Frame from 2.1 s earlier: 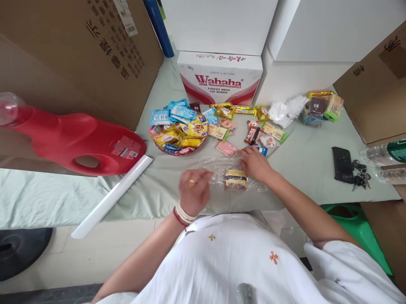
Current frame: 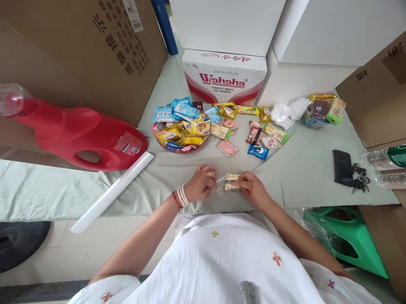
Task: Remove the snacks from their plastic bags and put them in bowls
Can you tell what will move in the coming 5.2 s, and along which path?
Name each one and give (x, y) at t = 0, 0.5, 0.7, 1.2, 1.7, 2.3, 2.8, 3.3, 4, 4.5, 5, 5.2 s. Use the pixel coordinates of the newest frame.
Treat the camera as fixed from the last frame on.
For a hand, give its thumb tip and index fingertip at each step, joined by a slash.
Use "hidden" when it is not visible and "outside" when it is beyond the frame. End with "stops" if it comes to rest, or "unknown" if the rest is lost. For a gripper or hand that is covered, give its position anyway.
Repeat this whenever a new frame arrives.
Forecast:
yellow and dark snack packets: (233, 182) (232, 182) (237, 179) (240, 182) (240, 183) (260, 171) (286, 150) (299, 155) (296, 151) (303, 149) (294, 144) (294, 145)
clear plastic wrap: (233, 182) (234, 182) (240, 179) (243, 183) (243, 184) (257, 173) (284, 156) (296, 164) (285, 156) (294, 158) (281, 152) (282, 153)
left hand: (214, 188)/(215, 193) (218, 182)/(217, 187) (230, 178)/(233, 184) (235, 180)/(234, 182) (238, 184)/(231, 177) (249, 196)/(256, 177) (250, 175)/(256, 170) (289, 154)/(294, 155) (283, 148)/(286, 146) (288, 166)/(297, 161) (278, 156)/(279, 144) (276, 156)/(277, 145)
right hand: (240, 184)/(230, 186) (239, 187)/(228, 187) (240, 191)/(228, 190) (251, 178)/(244, 173) (253, 186)/(254, 183) (259, 178)/(257, 173) (292, 144)/(288, 142) (310, 159)/(308, 157) (292, 155)/(287, 156) (299, 152)/(298, 153) (283, 157)/(281, 150) (284, 160)/(280, 150)

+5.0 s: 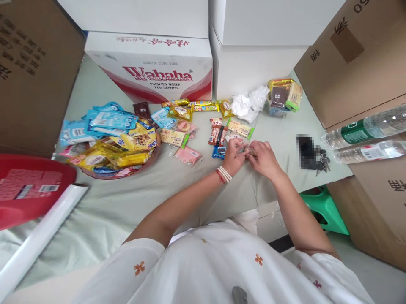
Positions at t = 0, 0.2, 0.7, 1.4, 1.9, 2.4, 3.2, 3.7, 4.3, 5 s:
yellow and dark snack packets: (247, 150) (249, 150) (245, 152) (285, 83) (288, 79) (305, 72) (304, 60) stops
clear plastic wrap: (247, 150) (249, 150) (248, 154) (287, 85) (292, 81) (307, 73) hidden hidden hidden hidden
clear container filled with snacks: (283, 97) (283, 97) (283, 97) (283, 97) (283, 93) (298, 87) (297, 77) stops
translucent pink bowl: (117, 155) (117, 155) (117, 155) (117, 155) (117, 155) (117, 155) (117, 155) (120, 156) (183, 99) (236, 144)
heap of assorted snack packets: (112, 139) (112, 139) (112, 139) (112, 139) (112, 139) (112, 139) (112, 139) (110, 141) (174, 119) (147, 129)
left hand: (244, 155)/(243, 143) (241, 157)/(239, 146) (253, 158)/(248, 148) (202, 186)/(204, 187) (196, 184)/(199, 185) (193, 189)/(197, 190) (135, 170)/(102, 159) (140, 176)/(136, 181) (135, 93)/(152, 102) (175, 134)/(198, 136)
right hand: (249, 156)/(247, 148) (252, 158)/(246, 148) (255, 153)/(250, 151) (293, 75)/(296, 84) (272, 101)/(273, 91) (296, 93)/(294, 85) (285, 118)/(284, 103) (279, 176)/(275, 173) (277, 179)/(274, 177) (272, 185)/(265, 154)

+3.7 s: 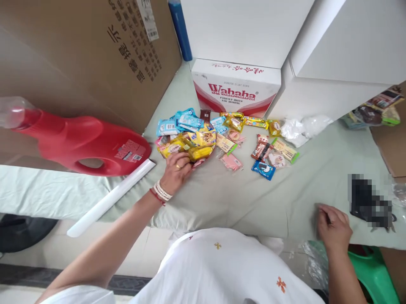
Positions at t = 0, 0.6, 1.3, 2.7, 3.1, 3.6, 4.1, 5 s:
translucent pink bowl: (186, 148) (252, 116) (296, 167) (341, 158) (341, 158) (341, 158) (340, 156) (329, 156)
heap of assorted snack packets: (186, 135) (242, 131) (235, 139) stops
clear plastic wrap: hidden hidden hidden (307, 147) (246, 188) (248, 192) (229, 184) (237, 180)
left hand: (196, 168)/(190, 170) (223, 107)/(229, 115) (242, 144)/(258, 150) (217, 193)/(221, 195) (244, 183)/(238, 185) (237, 187)/(236, 192) (232, 189)/(229, 191) (210, 188)/(205, 183)
right hand: (320, 212)/(315, 207) (318, 215)/(314, 211) (333, 221)/(323, 185) (303, 150)/(300, 148) (259, 192)/(256, 189) (260, 199)/(257, 205) (317, 168)/(324, 161) (267, 188)/(267, 188)

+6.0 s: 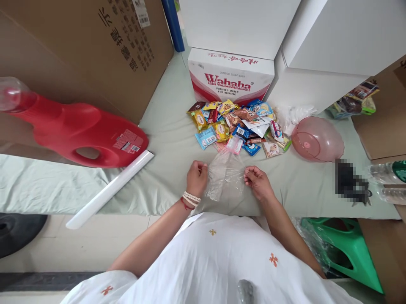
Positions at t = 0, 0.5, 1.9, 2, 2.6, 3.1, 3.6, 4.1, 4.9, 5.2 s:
clear plastic wrap: (225, 176) (235, 174) (232, 185) (232, 183) (246, 189) (237, 189) stops
pink and white snack packet: (235, 144) (235, 144) (235, 144) (235, 144) (235, 144) (233, 143) (238, 146) (240, 177) (236, 183) (236, 183)
left hand: (206, 164)/(205, 169) (222, 173)/(224, 171) (210, 173)/(212, 177) (208, 171)/(211, 170) (215, 186)/(221, 181) (223, 195)/(224, 176) (217, 188)/(219, 172) unknown
right hand: (244, 171)/(246, 172) (251, 176)/(253, 179) (258, 182)/(259, 173) (260, 182)/(260, 178) (272, 180)/(274, 178) (228, 147)/(243, 137) (238, 154)/(250, 144) (248, 184)/(242, 172) (243, 125)/(244, 125) (245, 127)/(244, 128)

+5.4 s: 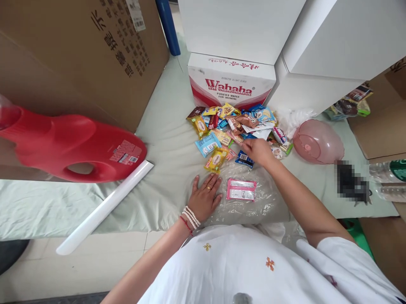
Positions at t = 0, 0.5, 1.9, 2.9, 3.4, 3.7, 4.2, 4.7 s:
long white snack packet: (259, 132) (230, 132) (240, 145) stops
left hand: (221, 194)/(223, 180) (222, 193)/(223, 179) (226, 202)/(220, 180) (208, 215)/(224, 200) (213, 200)/(212, 206) (210, 185)/(206, 179) (229, 197)/(239, 188) (231, 198)/(240, 189)
right hand: (244, 142)/(245, 143) (230, 146)/(232, 131) (242, 199)/(234, 180) (249, 220)/(242, 198) (265, 211)/(262, 213) (266, 183)/(265, 183) (242, 173)/(241, 172) (241, 180)/(238, 180)

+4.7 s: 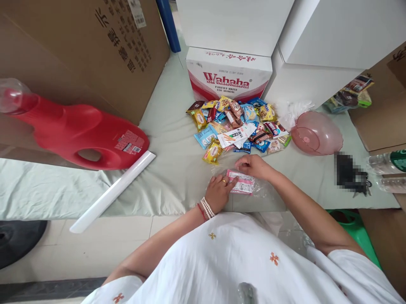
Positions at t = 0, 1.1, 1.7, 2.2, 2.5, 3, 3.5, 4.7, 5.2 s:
clear plastic wrap: (241, 182) (242, 186) (252, 186) (251, 188) (248, 187) (237, 187) (243, 181) hidden (303, 136)
pink and white snack packet: (240, 182) (239, 185) (241, 184) (243, 188) (241, 187) (237, 187) (243, 181) (302, 137) (302, 137)
folded clear plastic wrap: hidden hidden hidden hidden hidden hidden hidden (288, 114) (251, 172)
left hand: (228, 187)/(237, 180) (211, 180)/(208, 175) (239, 188)/(243, 186) (240, 189)/(241, 188) (241, 192)/(244, 189) (220, 189)/(224, 187) (234, 180)/(231, 170) (222, 185)/(219, 183) (235, 168)/(235, 168)
right hand: (237, 170)/(235, 170) (242, 198)/(233, 191) (247, 200)/(237, 195) (262, 186)/(263, 183) (255, 183)/(256, 186) (227, 201)/(230, 183) (244, 191)/(240, 178) (287, 113)/(292, 118) (261, 165)/(257, 165)

